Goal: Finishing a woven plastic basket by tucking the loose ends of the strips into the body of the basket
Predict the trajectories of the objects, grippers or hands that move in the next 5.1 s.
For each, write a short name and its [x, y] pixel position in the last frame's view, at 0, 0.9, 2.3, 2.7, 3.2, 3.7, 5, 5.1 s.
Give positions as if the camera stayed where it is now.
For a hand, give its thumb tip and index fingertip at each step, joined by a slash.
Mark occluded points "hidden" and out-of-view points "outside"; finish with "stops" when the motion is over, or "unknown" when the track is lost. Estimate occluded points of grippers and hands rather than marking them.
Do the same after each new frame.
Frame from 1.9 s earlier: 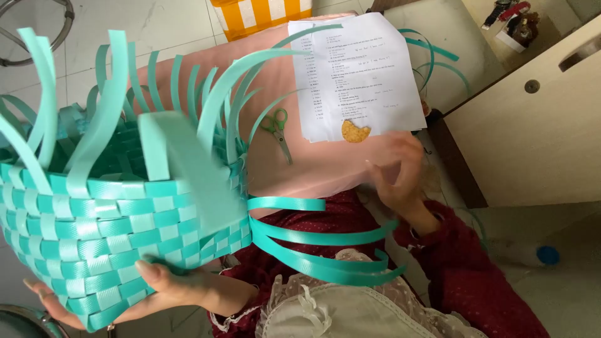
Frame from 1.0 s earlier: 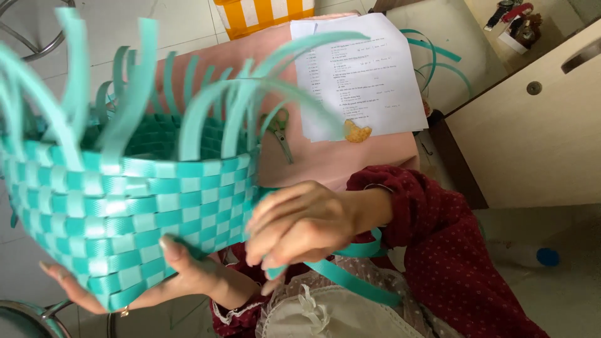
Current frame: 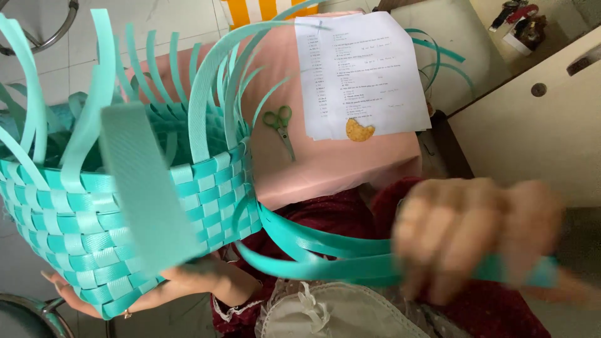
teal woven plastic basket: [127, 207] [123, 203] [134, 193] [140, 144] [143, 132] [130, 141] [110, 120] [110, 120]
right hand: [541, 279]/[507, 270] [499, 291]/[452, 278] [274, 184]/[288, 183] [271, 181]/[283, 179] [276, 177]/[277, 180] [261, 171]/[269, 177] [248, 159]/[254, 164] [249, 159]/[251, 164]

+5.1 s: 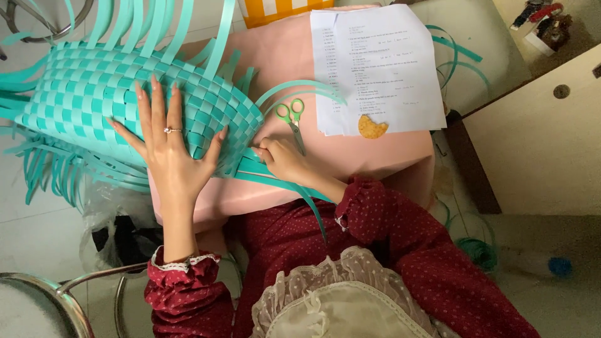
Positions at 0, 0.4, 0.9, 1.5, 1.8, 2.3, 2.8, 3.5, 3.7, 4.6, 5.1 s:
right hand: [262, 153]/[264, 158] [262, 155]/[263, 157] [262, 150]/[262, 154] [257, 154]/[261, 157] [260, 151]/[263, 159] [255, 155]/[259, 158] [259, 157]/[262, 146] [256, 157]/[260, 147] [260, 159]/[258, 145] [253, 154]/[250, 135] [247, 136]/[249, 139]

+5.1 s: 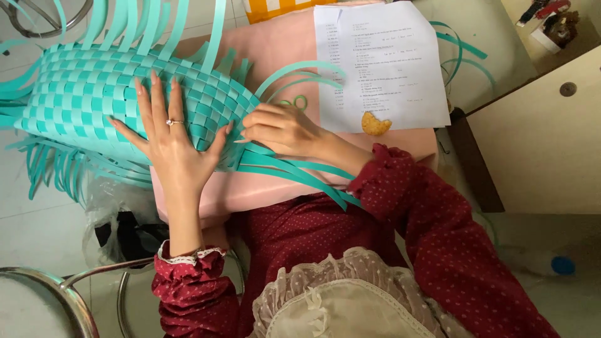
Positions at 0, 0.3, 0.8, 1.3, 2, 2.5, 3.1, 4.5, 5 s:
right hand: [248, 132]/[250, 135] [270, 142]/[284, 140] [253, 144]/[244, 132] [267, 158]/[261, 151] [265, 145]/[268, 150] [262, 143]/[266, 150] [261, 150]/[261, 158] [257, 146]/[256, 158] [259, 149]/[259, 162]

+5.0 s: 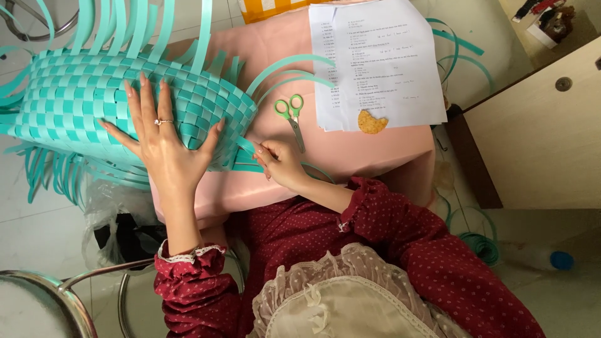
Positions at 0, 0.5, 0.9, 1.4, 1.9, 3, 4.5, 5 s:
left hand: [224, 117]/[168, 81] [221, 122]/[168, 83] [224, 121]/[167, 83] [210, 112]/[168, 83] stops
right hand: [257, 148]/[256, 161] [251, 147]/[251, 155] [248, 144]/[247, 149] [232, 146]/[229, 127] [235, 130]/[234, 130] [218, 135]/[215, 130] [247, 127]/[255, 135] [249, 127]/[256, 133]

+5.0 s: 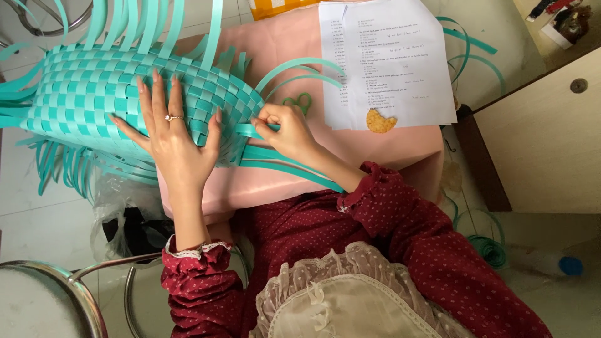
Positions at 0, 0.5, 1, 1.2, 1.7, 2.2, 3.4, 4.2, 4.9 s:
teal woven plastic basket: [140, 102] [141, 103] [140, 104] [142, 104] [145, 104] [147, 104] [148, 105] [145, 102] [160, 90]
left hand: [217, 111]/[178, 77] [218, 112]/[179, 79] [217, 112]/[178, 80] [219, 111]/[181, 80] [219, 111]/[183, 79] [220, 112]/[182, 80] [218, 112]/[182, 82] [210, 112]/[187, 80] [213, 136]/[206, 102]
right hand: [256, 123]/[264, 130] [253, 119]/[260, 129] [250, 129]/[257, 138] [258, 139]/[262, 144] [255, 137]/[257, 144] [259, 141]/[255, 151] [255, 140]/[254, 150] [234, 138]/[233, 115] [248, 147]/[260, 149]

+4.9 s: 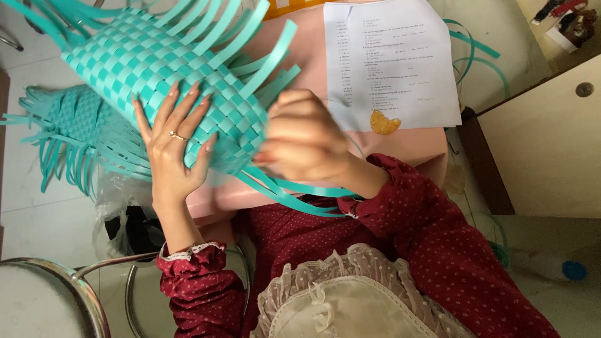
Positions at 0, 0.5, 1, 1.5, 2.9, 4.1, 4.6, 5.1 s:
left hand: [218, 135]/[211, 102] [216, 133]/[217, 95] [198, 123]/[207, 98] [197, 119]/[214, 107] [187, 125]/[212, 105] [197, 130]/[217, 110] [204, 133]/[218, 123] [208, 135]/[221, 124]
right hand: [253, 145]/[265, 147] [234, 152]/[228, 148] [252, 151]/[251, 163] [259, 153]/[257, 165] [245, 145]/[247, 154] [219, 128]/[228, 125] [217, 112]/[221, 65] [212, 101]/[191, 72]

